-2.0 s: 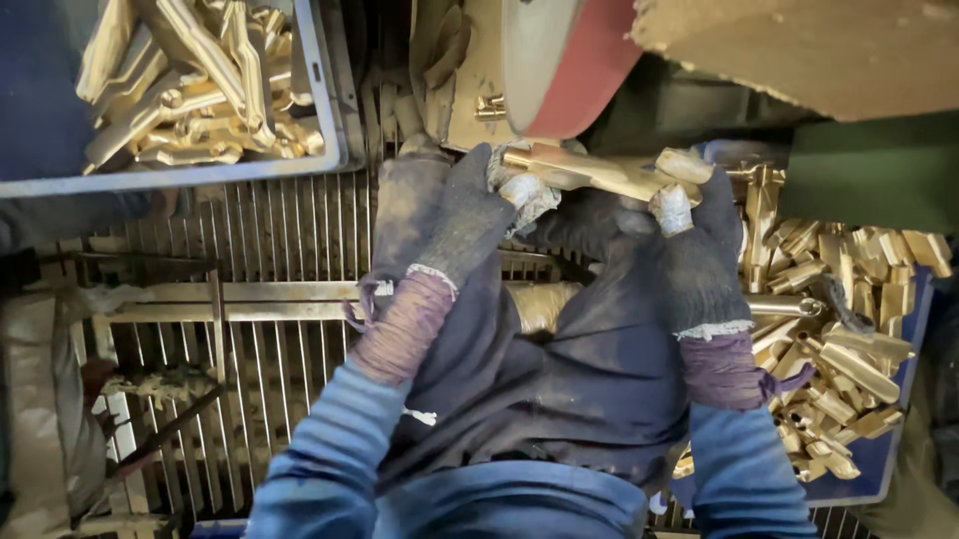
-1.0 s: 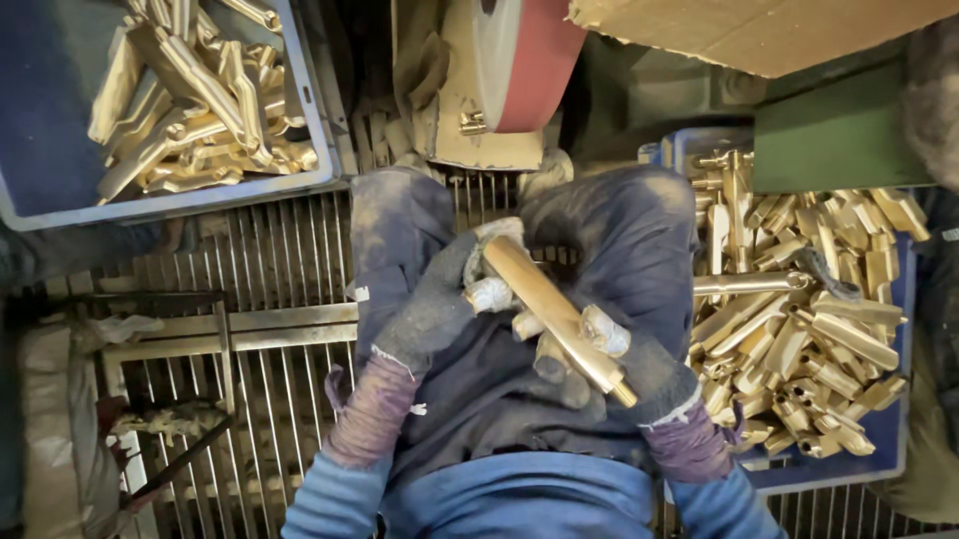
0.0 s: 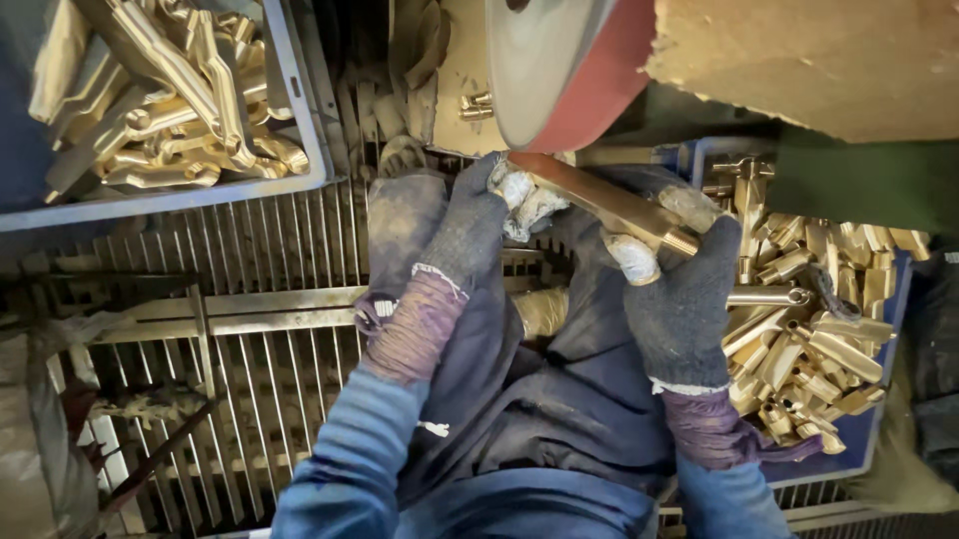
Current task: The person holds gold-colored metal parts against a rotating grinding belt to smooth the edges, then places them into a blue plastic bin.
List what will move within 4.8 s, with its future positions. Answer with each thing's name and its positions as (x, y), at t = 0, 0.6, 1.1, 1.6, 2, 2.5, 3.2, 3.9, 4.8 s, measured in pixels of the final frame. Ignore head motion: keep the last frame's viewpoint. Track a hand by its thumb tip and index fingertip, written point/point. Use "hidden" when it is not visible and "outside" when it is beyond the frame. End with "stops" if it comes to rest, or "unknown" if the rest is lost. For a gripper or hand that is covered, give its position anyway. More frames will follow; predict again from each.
brass lever handle: (602, 201) (554, 164) (574, 176) (598, 175) (571, 165) (544, 158) (564, 164) (577, 184) (568, 362)
dirty gray rag: (533, 210) (500, 188) (523, 197) (534, 183) (517, 182) (502, 175) (515, 181) (525, 195) (501, 309)
left hand: (525, 185)/(536, 164) (480, 166)/(486, 144) (492, 194)/(494, 173) (504, 177)/(514, 149) (482, 183)/(492, 155) (479, 162)/(490, 151) (494, 159)/(505, 150) (507, 168)/(520, 161) (506, 321)/(504, 260)
right hand: (610, 246)/(677, 204) (552, 186)/(623, 163) (568, 192)/(634, 174) (585, 192)/(653, 171) (555, 189)/(631, 164) (534, 172)/(610, 154) (552, 170)/(630, 162) (569, 199)/(642, 182) (578, 434)/(636, 385)

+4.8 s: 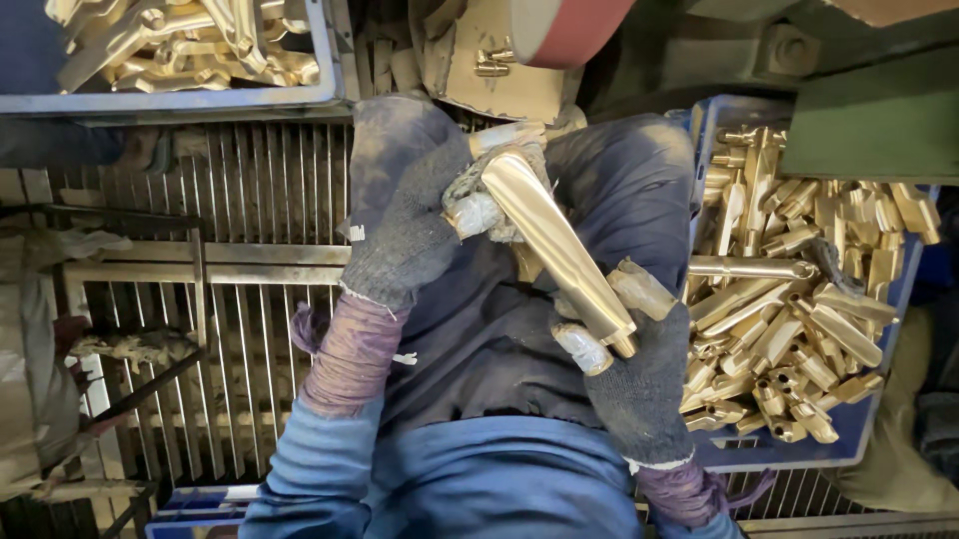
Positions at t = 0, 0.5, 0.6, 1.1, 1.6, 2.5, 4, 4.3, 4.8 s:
brass lever handle: (557, 252) (582, 222) (597, 208) (640, 101) (614, 168) (627, 235) (563, 251) (573, 248) (575, 245)
dirty gray rag: (494, 192) (498, 187) (517, 188) (564, 126) (550, 157) (547, 235) (509, 216) (518, 220) (511, 217)
left hand: (498, 201)/(501, 143) (514, 195)/(508, 130) (528, 188)/(525, 125) (559, 102)/(559, 88) (526, 138)/(534, 100) (548, 220)/(556, 154) (507, 203)/(528, 148) (507, 198)/(520, 147) (504, 202)/(515, 153)
right hand: (562, 330)/(626, 283) (600, 292)/(663, 242) (620, 270)/(676, 212) (697, 123)/(709, 97) (642, 217)/(678, 181) (653, 288)/(701, 244) (557, 323)/(621, 279) (568, 322)/(629, 276) (588, 317)/(651, 270)

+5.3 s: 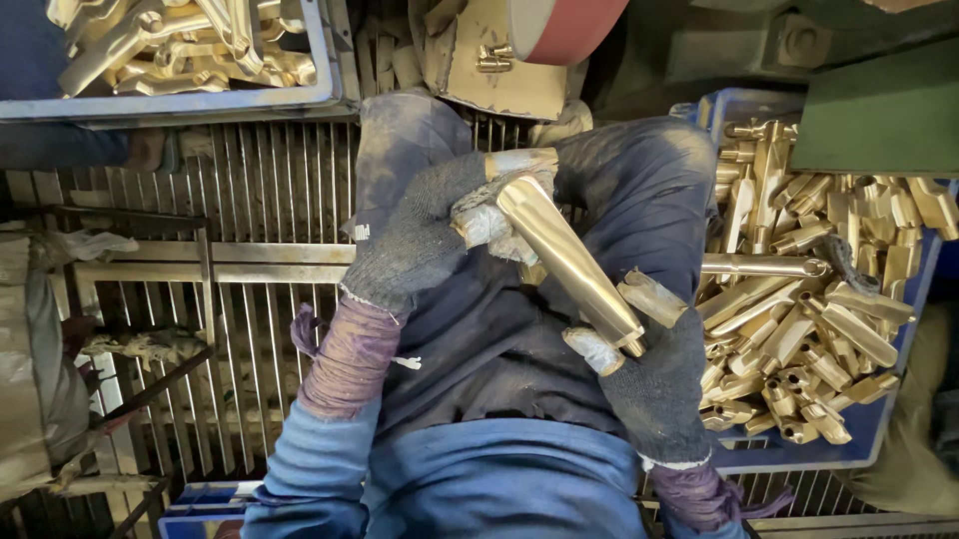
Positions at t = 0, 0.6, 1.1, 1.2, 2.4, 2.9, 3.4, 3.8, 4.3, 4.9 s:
brass lever handle: (571, 264) (585, 255) (593, 141) (593, 129) (543, 89) (537, 85) (565, 110) (568, 259) (561, 272) (546, 162)
dirty gray rag: (509, 232) (524, 203) (538, 145) (543, 141) hidden hidden hidden (539, 179) (558, 196) hidden
left hand: (504, 221)/(512, 170) (515, 191)/(526, 145) (530, 99)/(526, 94) (529, 90)/(529, 95) (498, 87)/(509, 96) (498, 89)/(505, 96) (511, 78)/(526, 85) (504, 196)/(509, 140) (525, 172)/(538, 139) (515, 124)/(519, 127)
right hand: (575, 342)/(637, 292) (625, 329)/(615, 272) (594, 169)/(631, 154) (590, 134)/(623, 121) (523, 53)/(549, 54) (519, 51)/(533, 56) (550, 99)/(575, 93) (570, 348)/(604, 272) (612, 261)/(533, 257) (525, 156)/(556, 141)

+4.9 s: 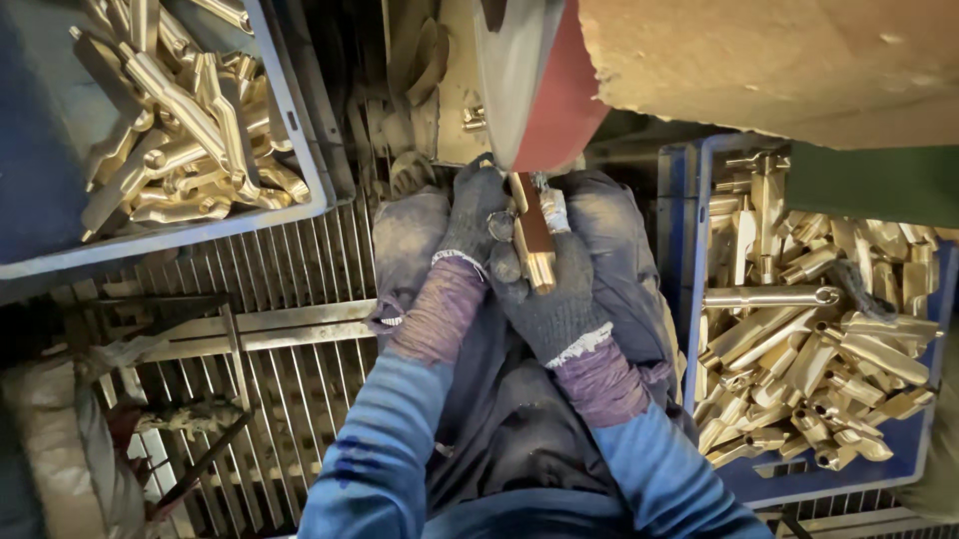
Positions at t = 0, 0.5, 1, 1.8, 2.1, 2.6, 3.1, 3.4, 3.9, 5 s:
brass lever handle: (530, 228) (528, 199) (521, 191) (525, 210) (557, 378) (527, 368) (563, 337) (573, 242) (549, 200) (511, 165)
dirty gray rag: hidden hidden hidden hidden (552, 290) (490, 289) (502, 277) (513, 220) (511, 205) hidden
left hand: (499, 179)/(504, 180) (496, 150)/(503, 152) (497, 145)/(505, 149) (492, 153)/(494, 136) (512, 281)/(528, 242) (476, 309)/(459, 267) (494, 272)/(500, 235) (487, 197)/(487, 172) (479, 187)/(477, 164) (460, 167)/(471, 158)
right hand: (502, 253)/(531, 236) (502, 196)/(524, 162) (491, 180)/(504, 144) (516, 244)/(534, 219) (593, 368)/(520, 349) (582, 475)/(553, 377) (633, 366)/(574, 346) (571, 300)/(601, 265) (519, 213)/(540, 193) (476, 155)/(497, 151)

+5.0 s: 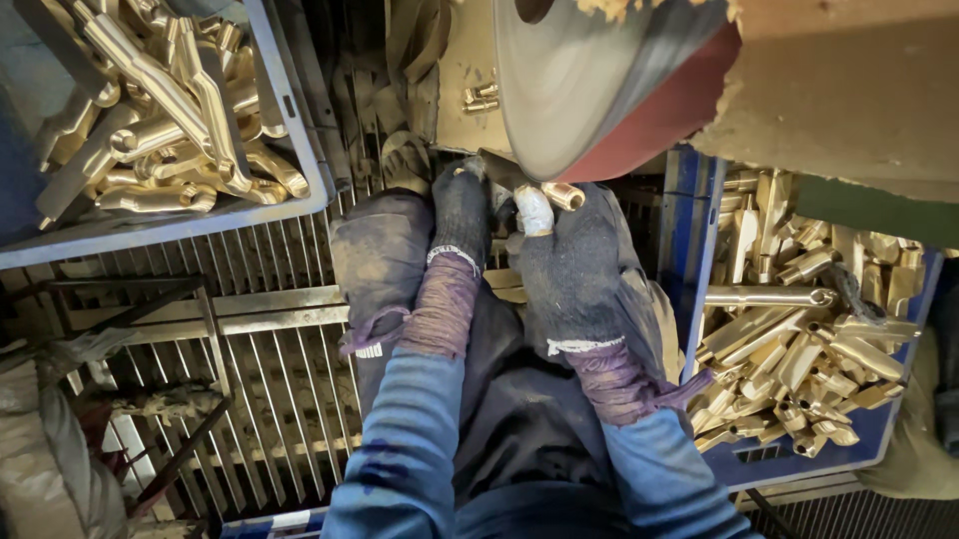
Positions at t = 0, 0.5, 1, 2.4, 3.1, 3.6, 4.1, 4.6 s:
brass lever handle: (533, 181) (566, 222) (618, 449) (550, 206) (540, 201) (545, 208) (580, 325) outside
dirty gray rag: hidden (516, 202) (535, 270) hidden hidden hidden (529, 207) (546, 395)
left hand: (466, 169)/(478, 159) (487, 172)/(479, 151) (496, 281)/(500, 235) (505, 156)/(505, 158) (503, 158)/(498, 160) (493, 142)/(499, 138) (513, 205)/(510, 186) (521, 410)/(510, 350)
right hand: (519, 194)/(537, 184) (558, 248)/(574, 238) (684, 495)/(619, 400) (524, 225)/(543, 179) (515, 206)/(507, 175) (526, 211)/(522, 187) (592, 322)/(552, 291) (601, 444)/(538, 437)

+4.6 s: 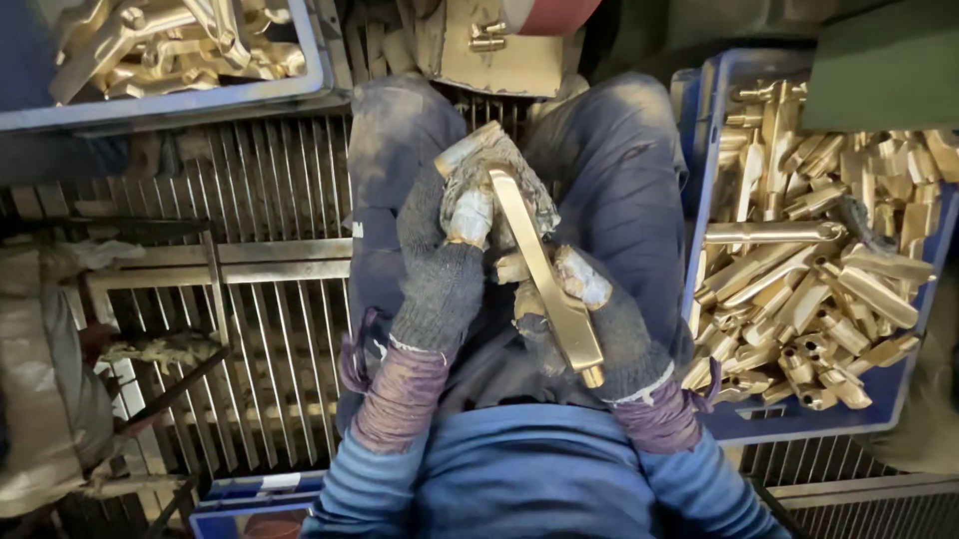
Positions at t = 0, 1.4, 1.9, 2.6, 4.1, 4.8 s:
brass lever handle: (545, 275) hidden hidden (63, 11) stops
brass lever handle: (770, 232) (770, 232) (809, 227) (623, 218) (533, 225) (544, 103)
dirty gray rag: (512, 187) (259, 206) (357, 269) (521, 203) (509, 146) (552, 107)
left hand: (484, 190)/(479, 143) (338, 245)/(352, 217) (348, 277)/(365, 236) (533, 226)/(530, 164) (465, 141)/(475, 110) (497, 95)/(493, 100)
right hand: (571, 260)/(512, 269) (709, 196)/(711, 173) (728, 223)/(719, 207) (728, 271)/(745, 206) (552, 331)/(523, 275) (552, 66)/(544, 105)

